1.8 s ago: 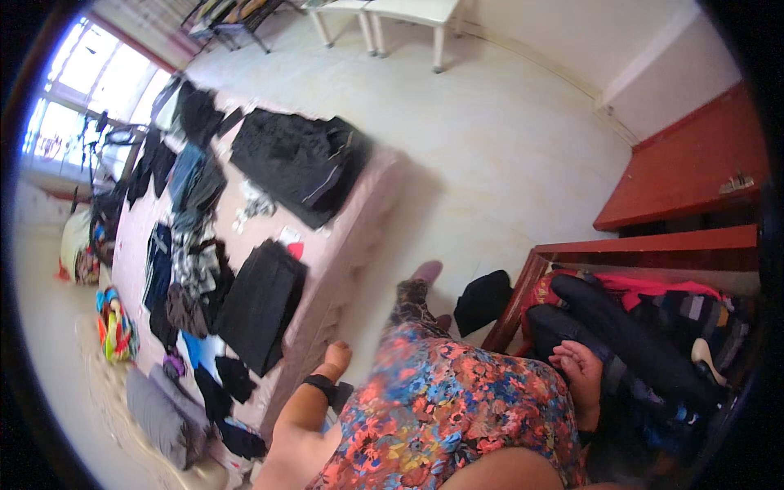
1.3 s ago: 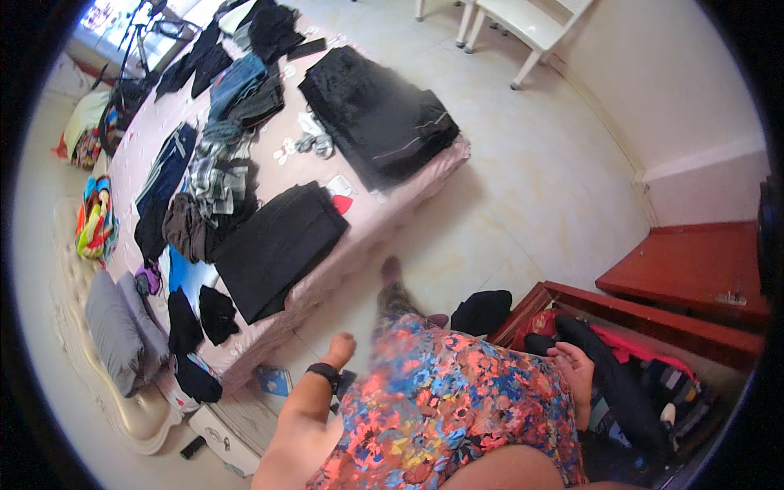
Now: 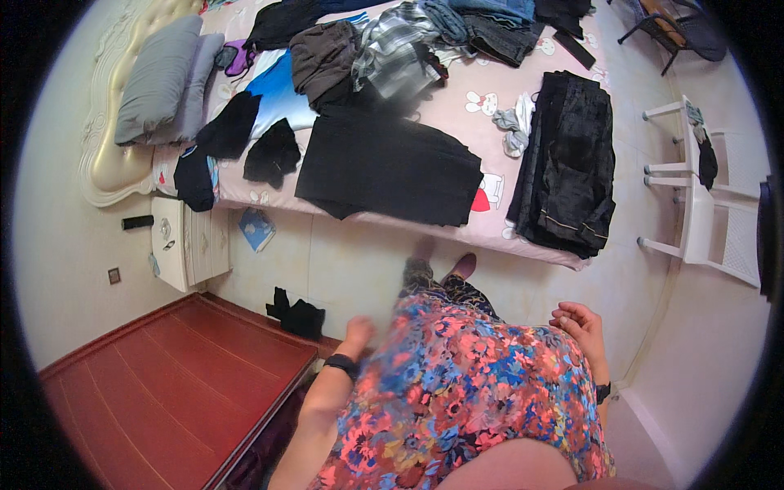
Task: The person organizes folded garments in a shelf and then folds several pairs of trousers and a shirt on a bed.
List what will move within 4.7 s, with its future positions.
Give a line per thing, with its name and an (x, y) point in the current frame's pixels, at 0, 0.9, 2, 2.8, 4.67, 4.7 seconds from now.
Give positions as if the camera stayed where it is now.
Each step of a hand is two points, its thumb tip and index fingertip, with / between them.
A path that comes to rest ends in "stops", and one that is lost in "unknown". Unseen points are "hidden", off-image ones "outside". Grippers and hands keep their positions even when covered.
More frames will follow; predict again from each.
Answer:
black trousers: (388, 169) (388, 169) (389, 165) (360, 159) (394, 156) (394, 155)
left hand: (376, 327)/(373, 327) (316, 232)/(318, 225) (319, 183)/(326, 162) (226, 173)/(235, 168) (374, 158)/(380, 161) (374, 158)/(382, 161)
right hand: (563, 320)/(561, 306) (468, 221)/(483, 215) (466, 208)/(473, 202) (458, 208)/(463, 209) (390, 222)/(388, 211) (389, 222)/(386, 211)

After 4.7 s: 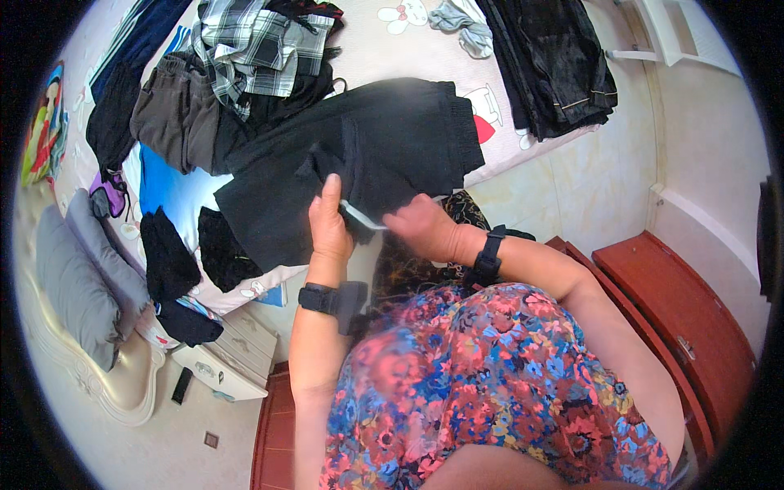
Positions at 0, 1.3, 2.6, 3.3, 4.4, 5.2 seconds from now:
black trousers: (349, 153) (346, 186) (360, 161) (346, 167) (346, 171) (287, 196)
left hand: (336, 182)/(344, 174) (330, 297)/(313, 274) (357, 197)/(365, 193) (316, 226)/(307, 208) (330, 243)/(313, 225) (188, 385)/(191, 368)
right hand: (405, 230)/(394, 222) (422, 193)/(419, 176) (445, 173)/(454, 156) (451, 167)/(454, 154) (391, 246)/(381, 236) (478, 137)/(475, 121)

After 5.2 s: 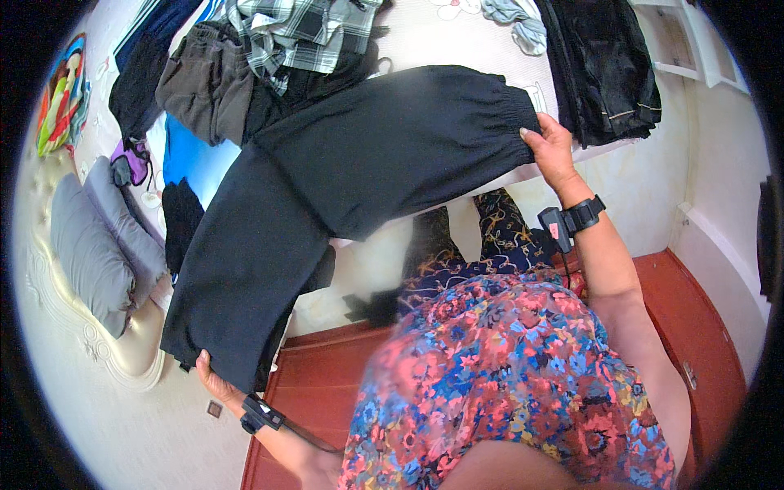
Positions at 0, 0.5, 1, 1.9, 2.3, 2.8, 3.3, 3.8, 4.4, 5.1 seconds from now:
black trousers: (325, 171) (314, 184) (330, 178) (385, 145) (388, 141) (389, 143) (390, 141) (376, 161) (333, 180) (336, 175)
left hand: (201, 354)/(206, 338) (176, 368)/(181, 355) (262, 272)/(248, 249) (393, 171)/(385, 155) (381, 167)/(378, 152) (384, 167)/(384, 151) (401, 187)/(393, 162) (290, 246)/(275, 210) (222, 347)/(208, 319) (431, 201)/(419, 165)
right hand: (521, 133)/(519, 117) (520, 133)/(518, 120) (492, 141)/(494, 128) (427, 173)/(425, 161) (436, 170)/(426, 157) (433, 166)/(426, 151) (448, 161)/(460, 124) (483, 146)/(483, 131) (501, 127)/(523, 111) (489, 130)/(479, 127)

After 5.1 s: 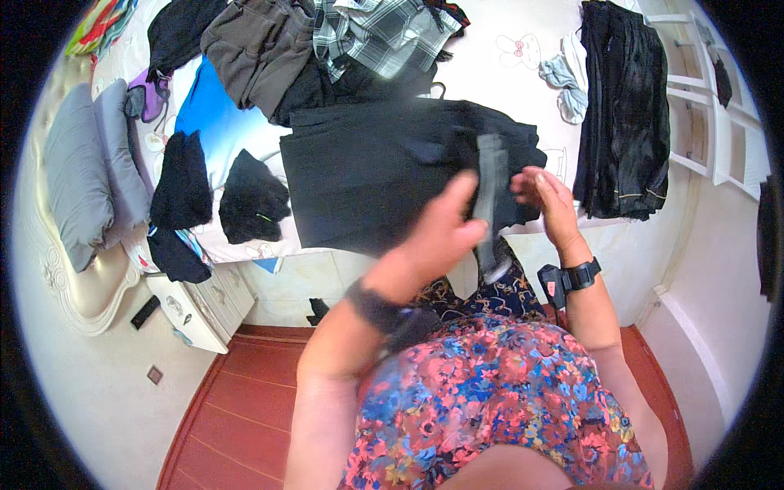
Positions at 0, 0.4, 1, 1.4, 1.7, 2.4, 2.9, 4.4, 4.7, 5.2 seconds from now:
black trousers: (392, 171) (427, 163) (420, 166) (419, 170) (421, 167) (413, 171) (397, 122) stops
left hand: (486, 224)/(482, 190) (298, 208)/(287, 197) (303, 176)/(296, 172) (330, 175)/(330, 166) (316, 187)/(315, 175) (365, 158)/(350, 125) (371, 161)/(355, 131) (375, 165)/(360, 137) stops
right hand: (535, 178)/(524, 172) (516, 187)/(519, 167) (534, 181)/(532, 170) (543, 184)/(543, 171) (542, 182)/(543, 171) (553, 172)/(557, 140) (545, 168)/(551, 133) (543, 172)/(549, 140) (546, 169)/(551, 138) (494, 18)/outside

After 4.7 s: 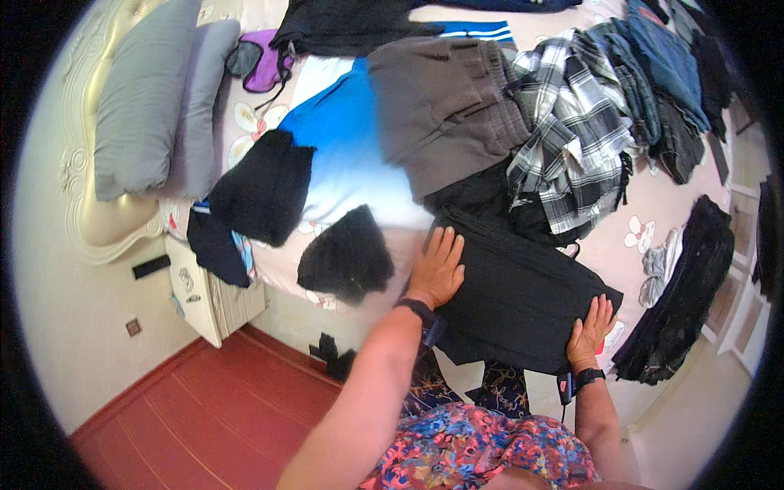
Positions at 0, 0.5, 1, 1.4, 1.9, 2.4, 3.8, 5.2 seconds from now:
black and white plaid shirt: (570, 132) (570, 132) (565, 131) (484, 88) (500, 110) stops
blue jeans with frayed hems: (631, 83) (631, 83) (631, 83) (631, 83) (631, 83) (623, 82) (529, 221) (539, 218)
left hand: (461, 268)/(459, 239) (461, 268)/(460, 236) (459, 270)/(458, 240) (457, 268)/(453, 239) (447, 267)/(444, 238) (442, 271)/(438, 245) (439, 270)/(436, 243) (446, 264)/(445, 235)
right hand: (581, 320)/(596, 298) (616, 227)/(653, 199) (571, 148)/(586, 136) (451, 97)/(475, 61) (639, 118)/(645, 101) (635, 118)/(646, 90) (653, 164)/(671, 134) (596, 238)/(595, 232)

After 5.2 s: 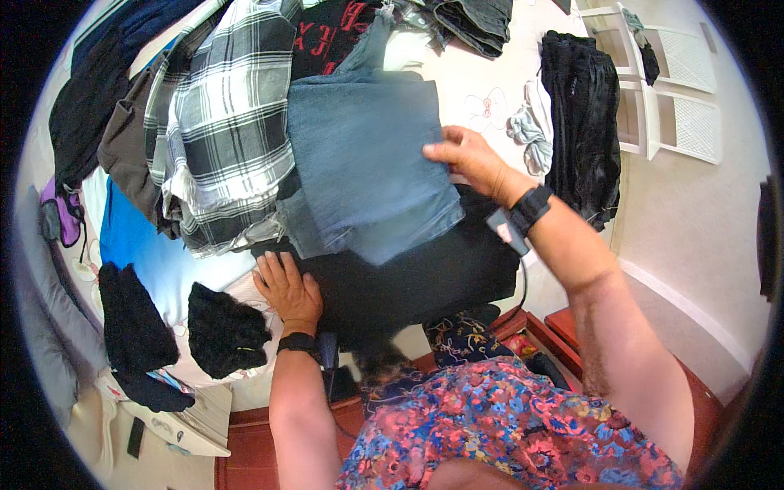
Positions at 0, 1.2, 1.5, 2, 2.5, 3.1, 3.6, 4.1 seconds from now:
blue jeans with frayed hems: (368, 165) (411, 209) (457, 226) (411, 225) (431, 225) (555, 257) (692, 353) hidden
left hand: (305, 274)/(283, 251) (363, 281)/(360, 270) (335, 304)/(333, 289) (308, 303)/(301, 283) (371, 348)/(367, 320) (260, 332)/(256, 317) (283, 323)/(280, 303) (301, 316)/(297, 294)
right hand: (429, 150)/(428, 143) (446, 280)/(441, 271) (568, 256)/(566, 247) (498, 279)/(502, 267) (414, 312)/(423, 261) (708, 335)/(717, 303) unknown

